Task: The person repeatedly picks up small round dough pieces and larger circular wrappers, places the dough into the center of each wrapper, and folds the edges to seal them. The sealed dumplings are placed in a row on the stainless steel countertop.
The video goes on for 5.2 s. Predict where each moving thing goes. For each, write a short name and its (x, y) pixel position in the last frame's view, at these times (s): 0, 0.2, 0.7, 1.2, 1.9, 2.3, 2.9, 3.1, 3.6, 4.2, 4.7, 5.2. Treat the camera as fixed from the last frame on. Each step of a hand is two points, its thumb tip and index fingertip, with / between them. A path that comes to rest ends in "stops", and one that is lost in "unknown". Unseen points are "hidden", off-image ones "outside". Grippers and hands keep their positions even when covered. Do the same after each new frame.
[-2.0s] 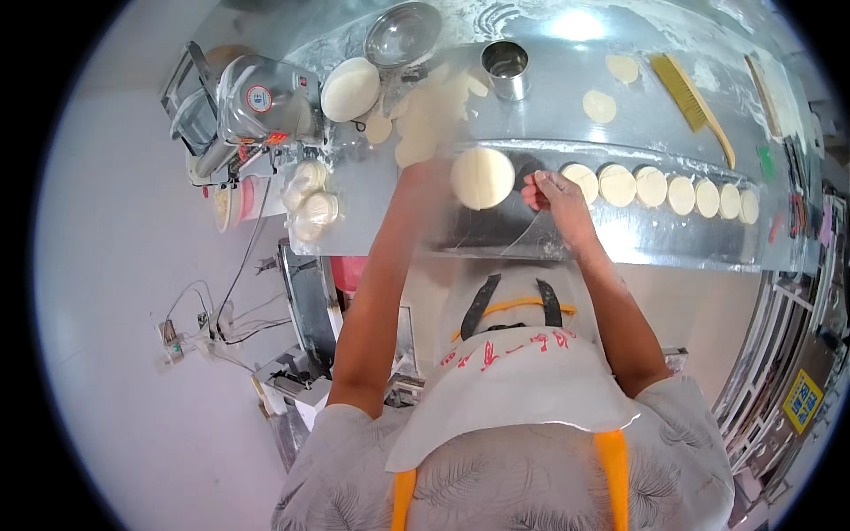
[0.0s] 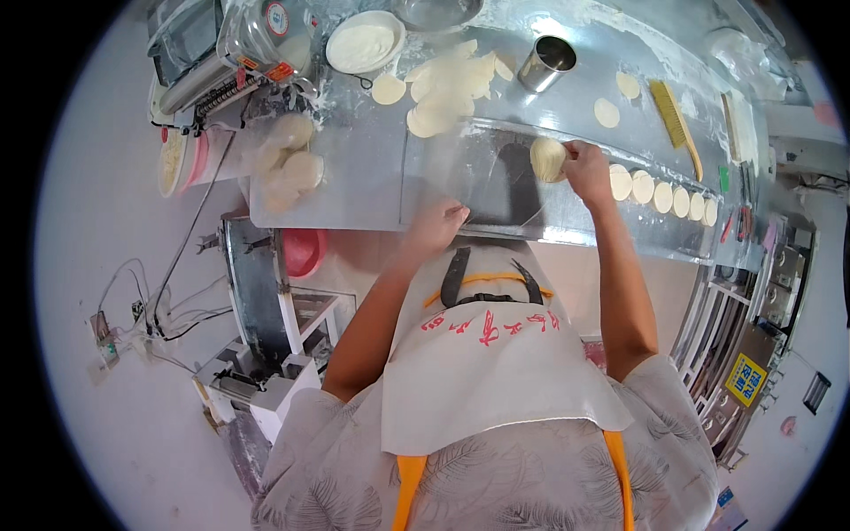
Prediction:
stack of round dough wrappers: (547, 159) (541, 162) (509, 205) (517, 227) (414, 220) (427, 211) (458, 211) (456, 216) (443, 219) (459, 227) stops
small pile of round dough wrappers: hidden hidden hidden hidden (523, 169) (493, 186) (482, 191) stops
left hand: (462, 212)/(459, 213) (478, 198)/(477, 200) (513, 203)/(521, 184) (530, 245)/(532, 203) (401, 209)/(424, 200) (428, 228)/(436, 190) (467, 248)/(473, 191) (457, 252)/(469, 193) (448, 232)/(456, 188) (462, 246)/(464, 202) stops
right hand: (559, 156)/(564, 151) (547, 162)/(551, 160) (524, 198)/(534, 166) (536, 243)/(549, 222) (537, 174)/(539, 163) (502, 210)/(500, 198) (470, 222)/(467, 202) (477, 227)/(474, 209) (467, 216)/(466, 188) (490, 240)/(499, 235) (481, 233)/(490, 212) (483, 238)/(482, 223)

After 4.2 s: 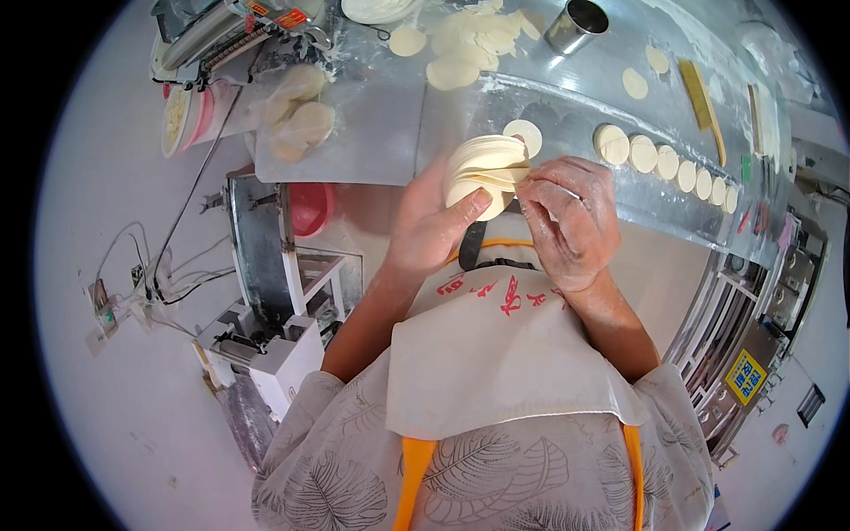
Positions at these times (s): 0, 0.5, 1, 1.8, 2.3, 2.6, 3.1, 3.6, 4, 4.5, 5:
stack of round dough wrappers: (485, 175) (488, 177) (484, 175) (464, 175) (451, 177) (451, 175) (465, 164) (470, 157) (472, 157) (477, 161) (468, 163)
left hand: (486, 197)/(490, 150) (490, 198)/(497, 150) (487, 195)/(495, 148) (447, 166)/(461, 152) (437, 171)/(447, 156) (436, 170)/(447, 155) (452, 166)/(462, 145) (471, 174)/(482, 133) (473, 178)/(479, 133) (478, 182)/(487, 138) (449, 155)/(465, 144)
right hand: (519, 191)/(531, 185) (508, 184)/(523, 158) (510, 190)/(512, 171) (600, 138)/(600, 134) (529, 132)/(530, 134) (531, 130)/(531, 134) (544, 133)/(551, 135) (496, 162)/(498, 135) (504, 167)/(507, 151) (499, 175)/(501, 156) (584, 109)/(583, 101)

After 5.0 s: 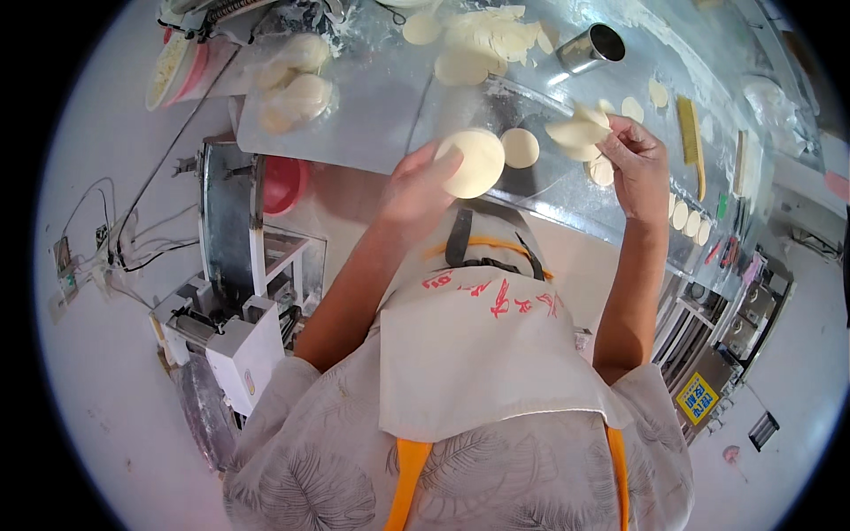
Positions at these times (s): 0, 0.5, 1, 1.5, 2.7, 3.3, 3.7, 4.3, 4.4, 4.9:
stack of round dough wrappers: (470, 162) (459, 169) (458, 164) (467, 163) (479, 168) (447, 164) (465, 166) (481, 159) (478, 160) (472, 155)
left hand: (455, 151)/(469, 142) (449, 155)/(461, 148) (447, 155)/(460, 147) (459, 166)/(471, 141) (469, 184)/(484, 143) (438, 155)/(449, 146) (453, 165)/(464, 149) (476, 166)/(491, 138) (474, 167)/(487, 138) (469, 168)/(486, 135)
right hand: (592, 131)/(592, 123) (560, 142)/(567, 140) (526, 141)/(526, 143) (539, 136)/(543, 131) (512, 184)/(523, 165) (544, 148)/(543, 140) (517, 161)/(517, 153) (496, 165)/(510, 147) (494, 163)/(507, 149) (482, 159)/(495, 151)

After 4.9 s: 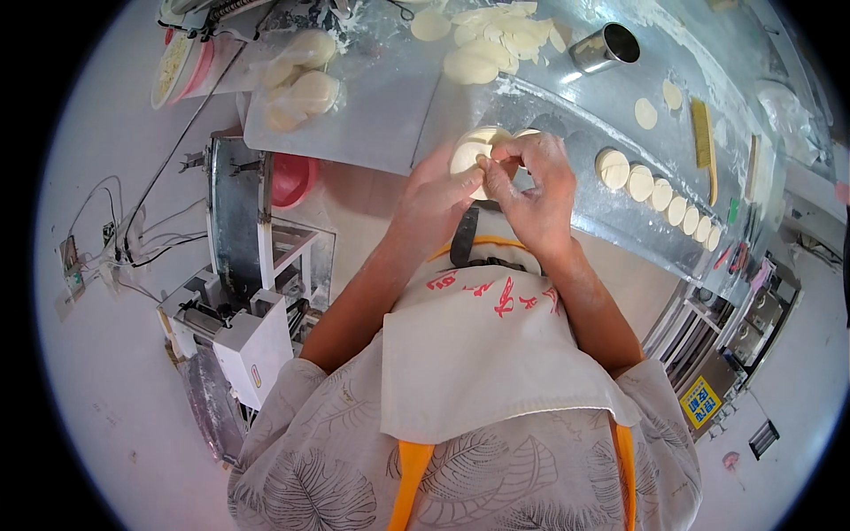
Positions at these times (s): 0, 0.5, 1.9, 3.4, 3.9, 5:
stack of round dough wrappers: (479, 161) (475, 159) (479, 169) (552, 265) (564, 309) (467, 181)
left hand: (476, 175)/(494, 140) (462, 158)/(475, 138) unknown
right hand: (490, 165)/(503, 157) (569, 94)/(575, 87) (488, 200)/(496, 177) (552, 275)/(571, 288) (568, 333)/(587, 338) (505, 195)/(532, 171)

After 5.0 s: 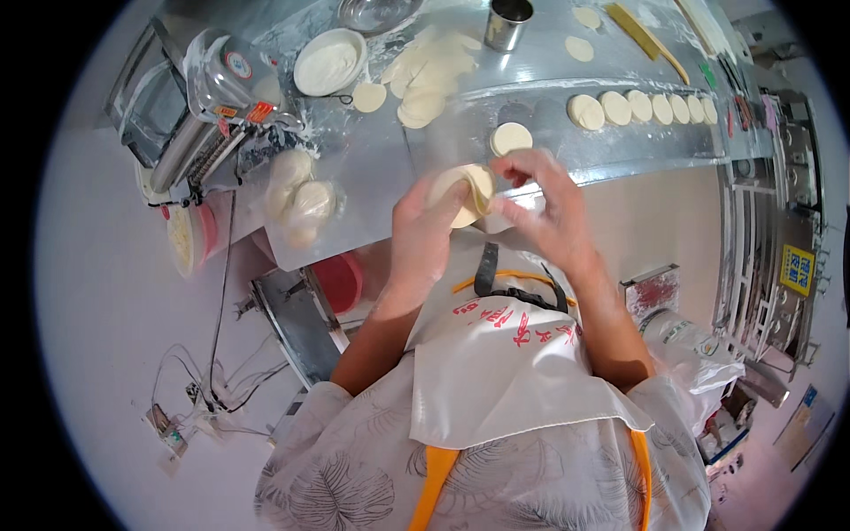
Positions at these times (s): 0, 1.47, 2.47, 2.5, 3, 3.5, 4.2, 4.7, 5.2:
stack of round dough wrappers: (462, 194) (503, 167) (502, 154) (502, 154) (520, 145) (534, 112) (519, 157) (509, 140) (507, 140)
left hand: (461, 187)/(466, 169) (487, 163)/(488, 158) (499, 182)/(488, 167) (496, 180)/(488, 167) (465, 159)/(467, 153) (446, 161)/(459, 163) (509, 153)/(522, 159) (507, 151)/(508, 167) (500, 155)/(501, 168)
right hand: (494, 185)/(502, 154) (520, 145)/(506, 142) (510, 149)/(489, 130) (510, 149)/(489, 130) (513, 147)/(492, 125) (536, 115)/(536, 103) (524, 145)/(520, 144) (514, 127)/(513, 118) (519, 132)/(516, 125)

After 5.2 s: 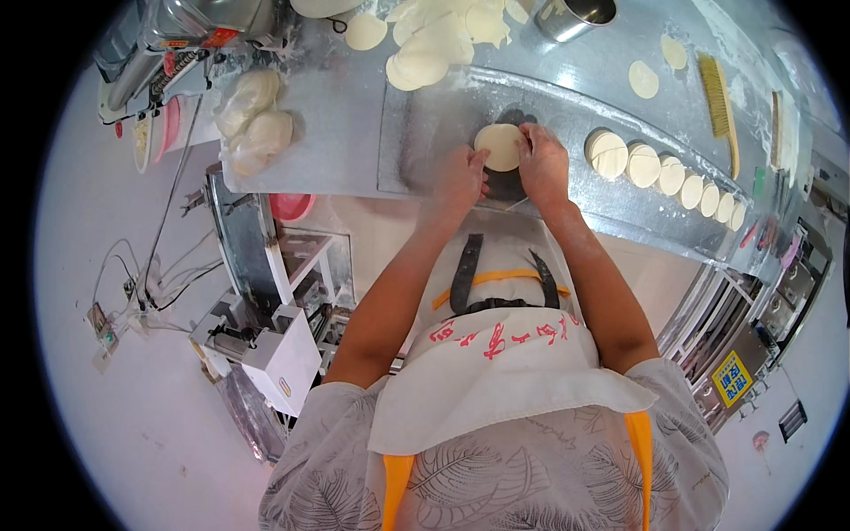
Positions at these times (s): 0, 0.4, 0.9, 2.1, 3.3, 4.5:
stack of round dough wrappers: (499, 147) (468, 144) (430, 134) stops
thick stack of round dough wrappers: (607, 154) (607, 154) (610, 151) (537, 223) (480, 188) (551, 239)
left hand: (487, 155)/(482, 168) (454, 148)/(447, 153) (429, 190)/(426, 193) (522, 216)/(526, 212) (453, 182)/(467, 159) (524, 243)/(523, 205)
right hand: (520, 139)/(522, 130) (487, 142)/(488, 127) (591, 162)/(597, 145) (550, 217)/(540, 195) (587, 128)/(586, 104) (579, 262)/(594, 259)

